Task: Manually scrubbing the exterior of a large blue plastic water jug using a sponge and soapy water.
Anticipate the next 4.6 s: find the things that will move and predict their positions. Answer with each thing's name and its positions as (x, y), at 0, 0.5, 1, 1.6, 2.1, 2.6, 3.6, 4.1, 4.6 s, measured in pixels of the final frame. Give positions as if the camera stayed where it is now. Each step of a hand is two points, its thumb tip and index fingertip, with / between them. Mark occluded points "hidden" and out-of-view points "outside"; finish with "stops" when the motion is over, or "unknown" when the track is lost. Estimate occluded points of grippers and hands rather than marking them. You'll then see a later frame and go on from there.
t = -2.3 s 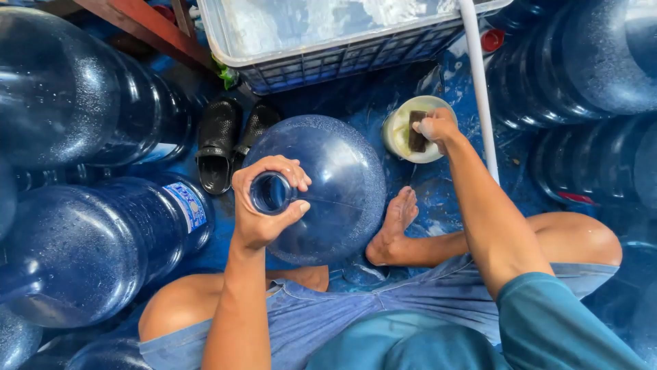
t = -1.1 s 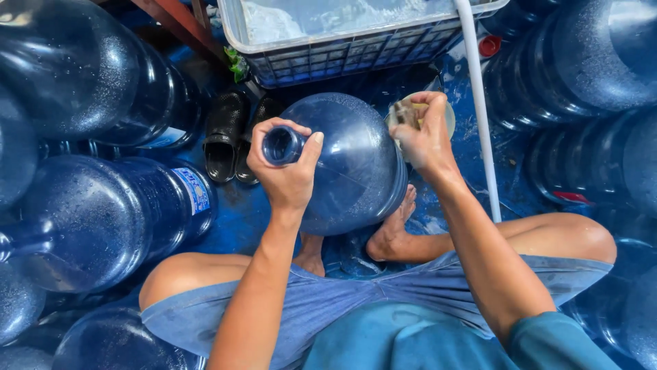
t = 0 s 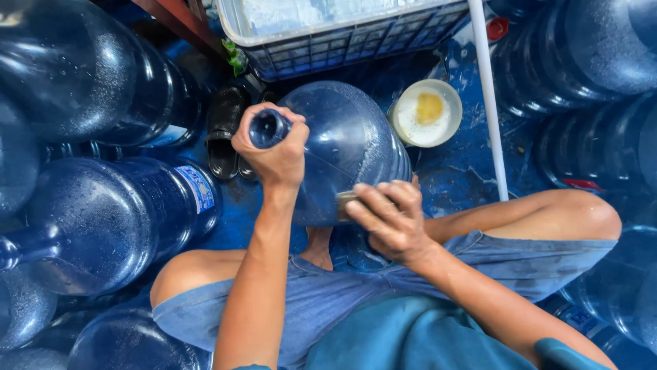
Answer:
large blue plastic water jug: (337, 152) (327, 154) (334, 153) (332, 151) (338, 147) (343, 139) (344, 146) (348, 146) (349, 148)
dark scouring sponge: (350, 205) (358, 150) (343, 196) (389, 161) hidden hidden hidden (409, 129) hidden
left hand: (299, 124)/(290, 119) (312, 128)/(300, 123) (301, 128)/(292, 123) (283, 126)/(271, 118) (280, 125)/(264, 116) (297, 117)/(285, 107) (305, 122)/(296, 114) (310, 123)/(302, 114) (304, 126)/(298, 117)
right hand: (368, 222)/(346, 203) (384, 165)/(353, 142) (363, 214)/(335, 195) (402, 183)/(381, 159) (402, 125)/(409, 123) (409, 136)/(411, 137) (405, 137)/(411, 136) (404, 134)/(406, 141) (418, 130)/(417, 126)

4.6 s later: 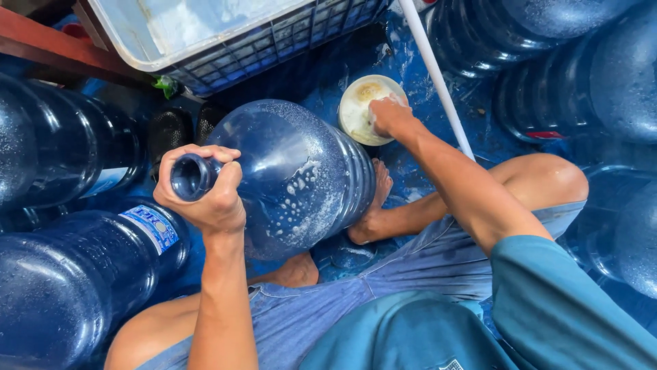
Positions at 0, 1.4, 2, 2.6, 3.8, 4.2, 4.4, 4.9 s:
large blue plastic water jug: (285, 179) (275, 165) (270, 170) (267, 171) (266, 180) (258, 183) (256, 187) (260, 183)
dark scouring sponge: hidden hidden hidden (370, 104) (340, 128) (299, 189) (269, 177) (277, 242)
left hand: (230, 165)/(216, 160) (228, 153)/(211, 149) (227, 159)/(210, 153) (221, 157)/(205, 154) (207, 151)/(165, 149) (203, 156)/(167, 156) (206, 155)/(172, 157) (205, 150)/(166, 154)
right hand: (376, 122)/(375, 117) (365, 129)/(369, 126) (376, 104)/(378, 103) (364, 116)/(386, 116) (343, 126)/(342, 110) (301, 200)/(284, 182) (278, 189)/(261, 175) (304, 266)/(274, 240)

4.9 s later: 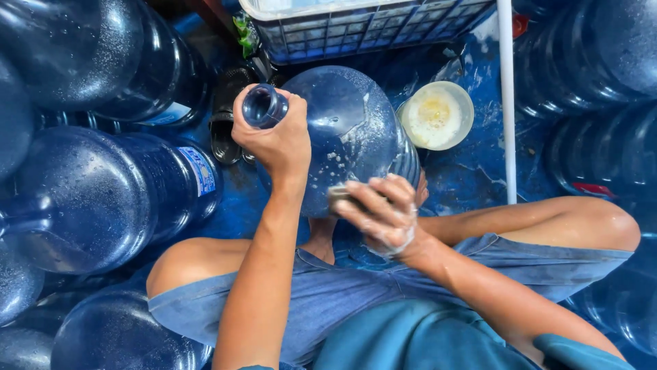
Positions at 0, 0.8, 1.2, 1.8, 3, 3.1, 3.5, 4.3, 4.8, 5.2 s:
large blue plastic water jug: (337, 142) (333, 150) (342, 156) (342, 158) (338, 152) (338, 153) (337, 158) (341, 166) (344, 160) (344, 157)
dark scouring sponge: (342, 199) (353, 130) (360, 105) (368, 93) (339, 204) (365, 192) (367, 178) (371, 128) (344, 178) (336, 200)
left hand: (296, 97)/(265, 88) (314, 114)/(291, 105) (326, 115)/(305, 121) (325, 123)/(295, 115) (279, 108)/(266, 105) (281, 109)/(268, 106) (292, 114)/(278, 112) (312, 134)/(295, 120) (296, 123)/(283, 113) (290, 117)/(278, 108)
right hand: (362, 228)/(339, 197) (385, 164)/(348, 124) (360, 122)/(359, 88) (387, 118)/(362, 90) (368, 214)/(335, 201) (383, 202)/(358, 188) (396, 192)/(358, 177) (403, 158)/(359, 134) (379, 198)/(344, 176) (362, 219)/(337, 196)

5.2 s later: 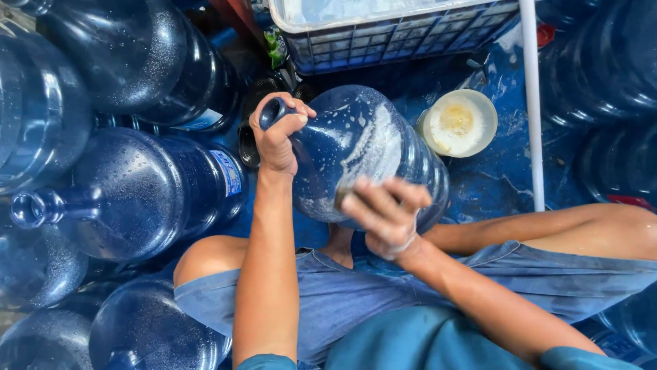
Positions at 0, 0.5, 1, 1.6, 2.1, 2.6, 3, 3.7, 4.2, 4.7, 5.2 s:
large blue plastic water jug: (357, 157) (356, 159) (359, 161) (365, 163) (363, 161) (369, 162) (371, 162) (375, 167) (364, 161) (377, 162) (377, 163)
dark scouring sponge: (349, 198) (366, 200) (393, 117) (351, 107) (354, 112) (372, 142) (337, 205) (347, 115) (429, 142) (381, 210) (385, 202)
left hand: (306, 119)/(295, 111) (312, 127)/(300, 116) (340, 151)/(329, 139) (335, 154)/(320, 80) (333, 154)/(307, 72) (345, 137)/(337, 103) (369, 127)/(347, 96) (328, 109)/(333, 76) (321, 108)/(323, 105) (333, 117)/(320, 115) (332, 118)/(318, 112)
right hand: (374, 217)/(350, 194) (392, 209)/(358, 199) (421, 169)/(378, 126) (377, 137)/(349, 99) (391, 147)/(354, 110) (386, 184)/(358, 151) (364, 211)/(333, 199) (365, 143)/(356, 113) (428, 174)/(419, 155) (406, 230)/(380, 206) (406, 212)/(382, 197)

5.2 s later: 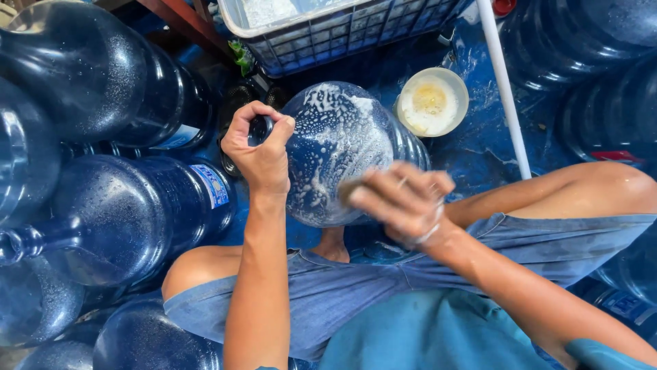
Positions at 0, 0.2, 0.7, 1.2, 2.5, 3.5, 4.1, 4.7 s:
large blue plastic water jug: (344, 155) (343, 155) (342, 161) (342, 159) (335, 155) (328, 163) (333, 156) (337, 162)
dark scouring sponge: (354, 192) (362, 153) (370, 194) (378, 141) (382, 144) (343, 141) (357, 185) (370, 120)
left hand: (293, 117)/(277, 113) (291, 120)/(274, 113) (291, 125)/(266, 117) (293, 135)/(268, 126) (299, 131)/(276, 122) (290, 147)/(277, 133) (267, 109)/(239, 108) (279, 122)/(259, 114)
right hand: (376, 199)/(350, 187) (387, 202)/(360, 159) (393, 205)/(364, 192) (409, 163)/(365, 150) (386, 197)/(370, 155) (389, 167)/(339, 148) (383, 216)/(354, 177) (392, 153)/(364, 132)

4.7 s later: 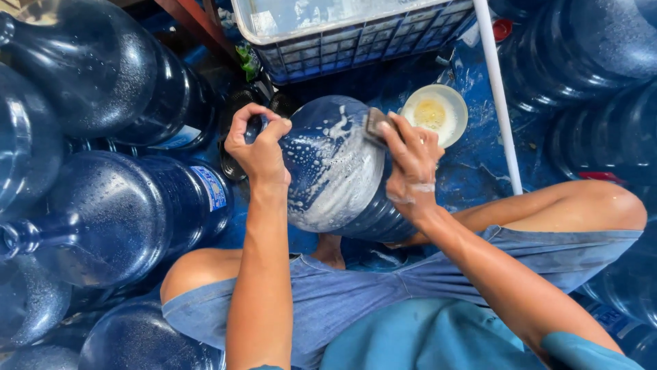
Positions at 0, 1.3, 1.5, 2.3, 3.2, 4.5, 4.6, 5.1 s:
dark scouring sponge: (379, 126) (346, 201) (372, 125) (317, 121) (337, 114) (364, 144) (369, 172) (348, 86)
left hand: (287, 124)/(268, 115) (311, 134)/(289, 120) (318, 138)/(296, 124) (299, 117)/(305, 106) (305, 120)/(308, 98) (317, 115)/(311, 107) (319, 119)/(314, 116) (312, 116)/(308, 108)
right hand: (398, 160)/(372, 138) (375, 217)/(337, 189) (407, 164)/(364, 134) (341, 150)/(320, 108) (368, 151)/(331, 109) (400, 183)/(369, 143) (402, 204)/(365, 166) (382, 109)/(340, 80)

